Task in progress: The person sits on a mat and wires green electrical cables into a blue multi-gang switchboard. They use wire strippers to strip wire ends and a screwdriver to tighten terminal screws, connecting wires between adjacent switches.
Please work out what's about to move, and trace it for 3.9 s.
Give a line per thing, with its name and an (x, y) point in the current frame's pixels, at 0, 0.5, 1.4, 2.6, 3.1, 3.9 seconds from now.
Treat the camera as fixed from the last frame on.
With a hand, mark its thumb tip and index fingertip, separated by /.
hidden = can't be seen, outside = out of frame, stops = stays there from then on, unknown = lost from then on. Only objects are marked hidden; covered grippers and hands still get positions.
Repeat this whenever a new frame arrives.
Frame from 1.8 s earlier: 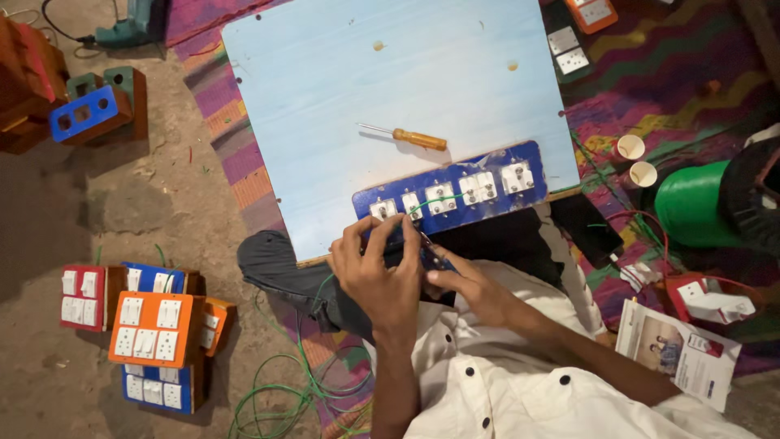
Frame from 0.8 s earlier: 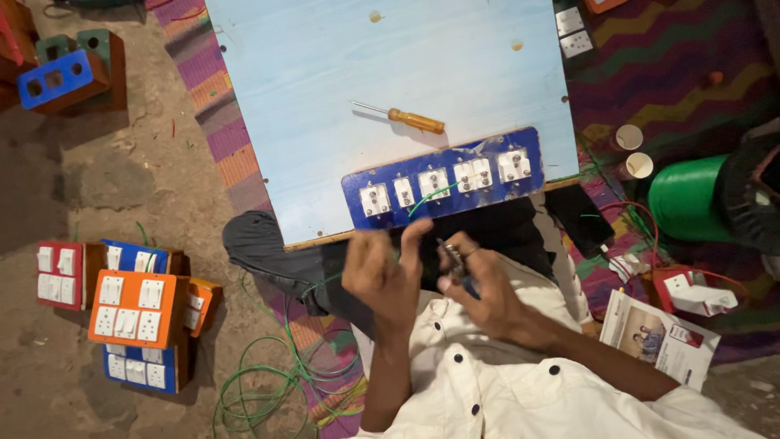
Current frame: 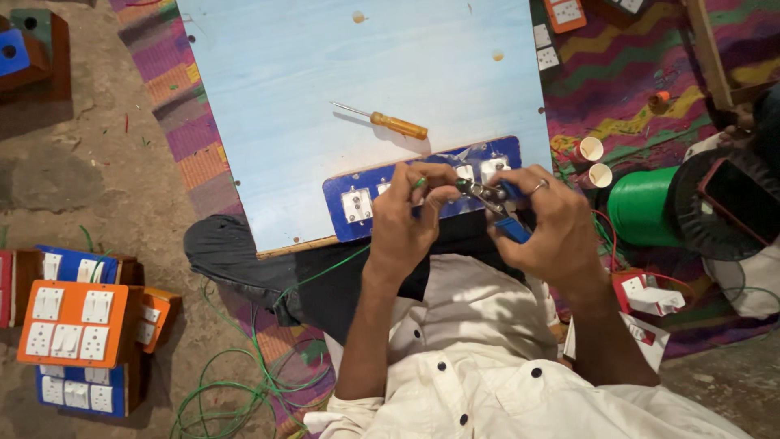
blue-handled wire strippers: (498, 211) (545, 181) (427, 73) stops
yellow-handled screwdriver: (384, 121) (384, 121) (568, 105) (442, 212) (429, 206) (406, 203)
long green wire: (256, 363) (255, 365) (243, 378) (253, 369) (255, 368) (244, 372)
short green jumper wire: (448, 182) (441, 189) (427, 203) hidden hidden hidden
left hand: (456, 183)/(430, 183) (483, 178)/(446, 193) (397, 205)/(370, 203) (376, 213)/(368, 206) (382, 214)/(374, 230) (399, 209)/(379, 212)
right hand: (490, 218)/(497, 175) (519, 196)/(524, 191) (597, 106)/(592, 79) (409, 207)/(413, 193) (403, 211)/(403, 190) (414, 209)/(401, 201)

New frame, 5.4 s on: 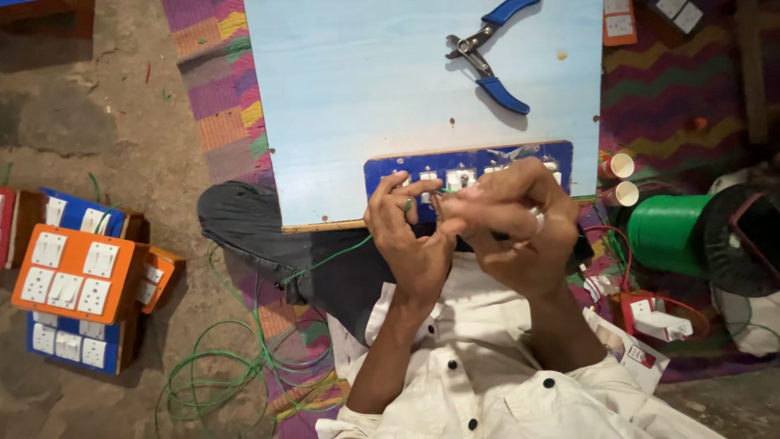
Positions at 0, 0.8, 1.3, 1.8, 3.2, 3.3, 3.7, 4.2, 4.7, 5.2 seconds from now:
yellow-handled screwdriver: (469, 202) (605, 195) (582, 197) (596, 197) (593, 199) (592, 204) (583, 201) (591, 197) (582, 198) (522, 81)
long green wire: (260, 341) (297, 307) (304, 300) (315, 297) (270, 343) (269, 346) (259, 349) (259, 356) (257, 347) (247, 362)
left hand: (467, 208)/(424, 207) (555, 190)/(541, 172) (552, 186)/(542, 174) (526, 209)/(536, 184) (521, 204)/(545, 187) (525, 203)/(543, 189) (533, 200)/(550, 184) (537, 203)/(548, 193) (529, 206)/(547, 190) (547, 210)/(532, 201)
right hand: (446, 211)/(456, 196) (627, 205)/(668, 179) (607, 217)/(608, 207) (635, 216)/(625, 198) (627, 206)/(625, 201) (613, 213)/(622, 205) (590, 206)/(601, 186) (634, 204)/(625, 178) (613, 209)/(606, 197) (541, 85)/(569, 55)

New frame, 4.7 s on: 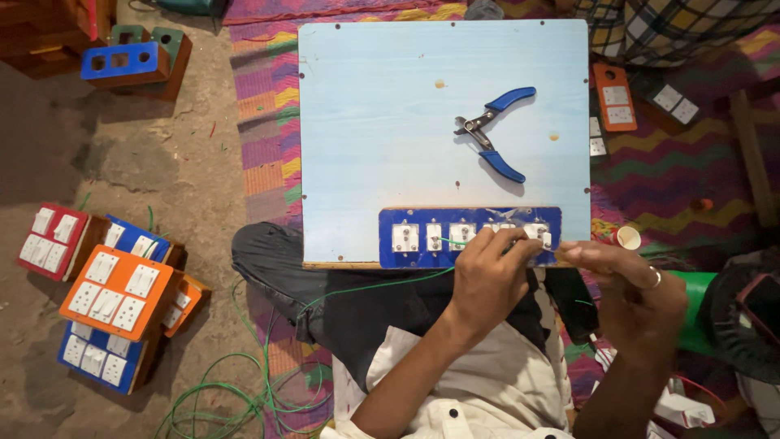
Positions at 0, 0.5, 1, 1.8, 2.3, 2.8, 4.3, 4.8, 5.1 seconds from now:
blue-handled wire strippers: (485, 132) (485, 132) (485, 132) (524, 128) (519, 117) (538, 122) (584, 122) (539, 290) (496, 278)
yellow-handled screwdriver: (570, 254) (513, 152) (442, 198) stops
long green wire: (266, 366) (251, 387) (243, 389) (344, 311) (367, 300) (360, 293) (306, 323) (305, 316) (303, 316)
left hand: (523, 258)/(537, 243) (540, 263)/(526, 254) (537, 254)/(518, 253) (536, 243)/(523, 224) (537, 240)/(519, 192) (543, 246)/(537, 192) (493, 254)/(485, 241) (485, 251)/(480, 237) (486, 251)/(481, 239)
right hand: (595, 262)/(588, 252) (526, 155)/(548, 134) (480, 172)/(498, 93) (499, 149)/(518, 97) (493, 141)/(512, 89) (504, 150)/(523, 89) (595, 89)/(568, 109) (548, 307)/(513, 294) (494, 289)/(480, 284)

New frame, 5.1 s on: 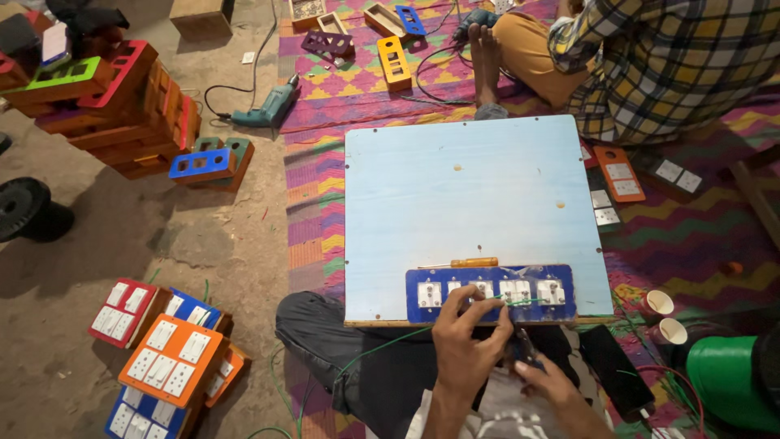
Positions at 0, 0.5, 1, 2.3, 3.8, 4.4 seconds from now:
blue-handled wire strippers: (525, 349) (519, 345) (521, 344) (595, 329) (615, 279) (503, 224)
yellow-handled screwdriver: (463, 263) (463, 263) (463, 263) (463, 263) (463, 263) (483, 267)
long green wire: (341, 371) (342, 369) (342, 375) (368, 367) (347, 379) (336, 386)
left hand: (507, 311)/(501, 299) (504, 312)/(497, 301) (504, 317)/(498, 305) (523, 308)/(518, 303) (566, 340)/(518, 304) (527, 311)/(516, 299)
right hand: (526, 362)/(512, 359) (510, 369)/(502, 356) (511, 352)/(517, 349) (571, 330)/(591, 308) (590, 303)/(606, 280) (495, 267)/(488, 256)

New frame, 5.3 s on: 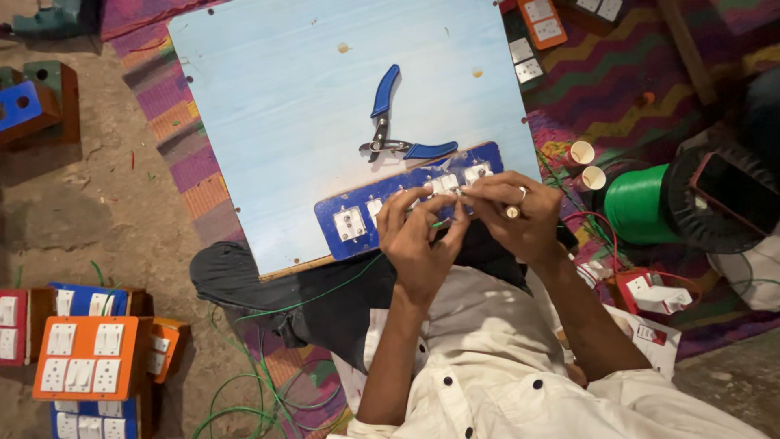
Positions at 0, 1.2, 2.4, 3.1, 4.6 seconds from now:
yellow-handled screwdriver: (506, 210) (508, 214) (528, 193) (464, 207) (470, 216)
long green wire: (261, 354) (273, 344) (267, 346) (250, 373) (250, 382)
short green jumper wire: (469, 198) (472, 206) (468, 203) (460, 211) (461, 211)
left hand: (461, 202)/(449, 201) (448, 212)/(440, 207) (446, 209)/(435, 206) (450, 216)/(432, 212) (441, 216)/(420, 220)
right hand: (469, 195)/(472, 188) (478, 210)/(475, 197) (487, 217)/(508, 137) (493, 217)/(485, 197) (471, 218)/(494, 195)

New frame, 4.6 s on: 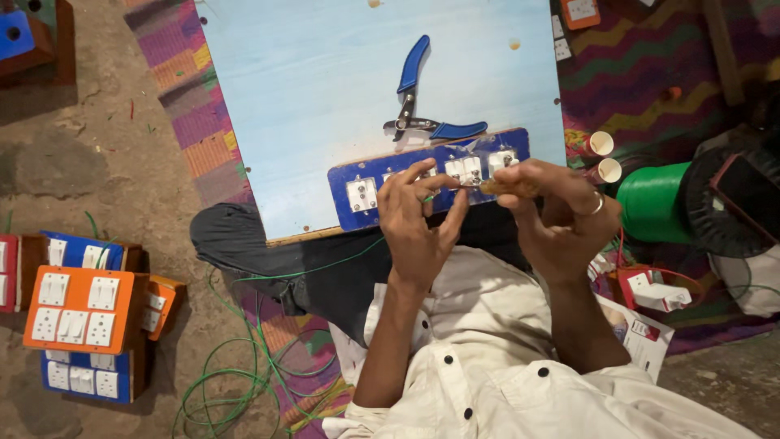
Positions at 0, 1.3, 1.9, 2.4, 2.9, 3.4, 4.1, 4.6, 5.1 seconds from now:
yellow-handled screwdriver: (505, 188) (494, 193) hidden hidden hidden hidden (505, 175) (493, 178) (489, 180)
long green wire: (258, 341) (265, 340) (279, 336) (308, 308) (339, 288) (262, 352) (262, 366) (263, 372) (260, 375)
left hand: (462, 188)/(442, 190) (447, 218)/(445, 186) (437, 220)/(446, 184) (442, 209)/(438, 185) (440, 231)/(449, 236) (430, 237)/(444, 219) (420, 239)/(433, 207) (439, 231)/(440, 194) (438, 230)/(439, 191)
right hand: (500, 192)/(528, 169) (495, 229)/(492, 216) (497, 210)/(489, 208) (485, 208)/(482, 201) (470, 221)/(463, 213) (462, 229)/(474, 226) (485, 163)/(490, 166) (466, 156)/(476, 163) (463, 158)/(473, 163)

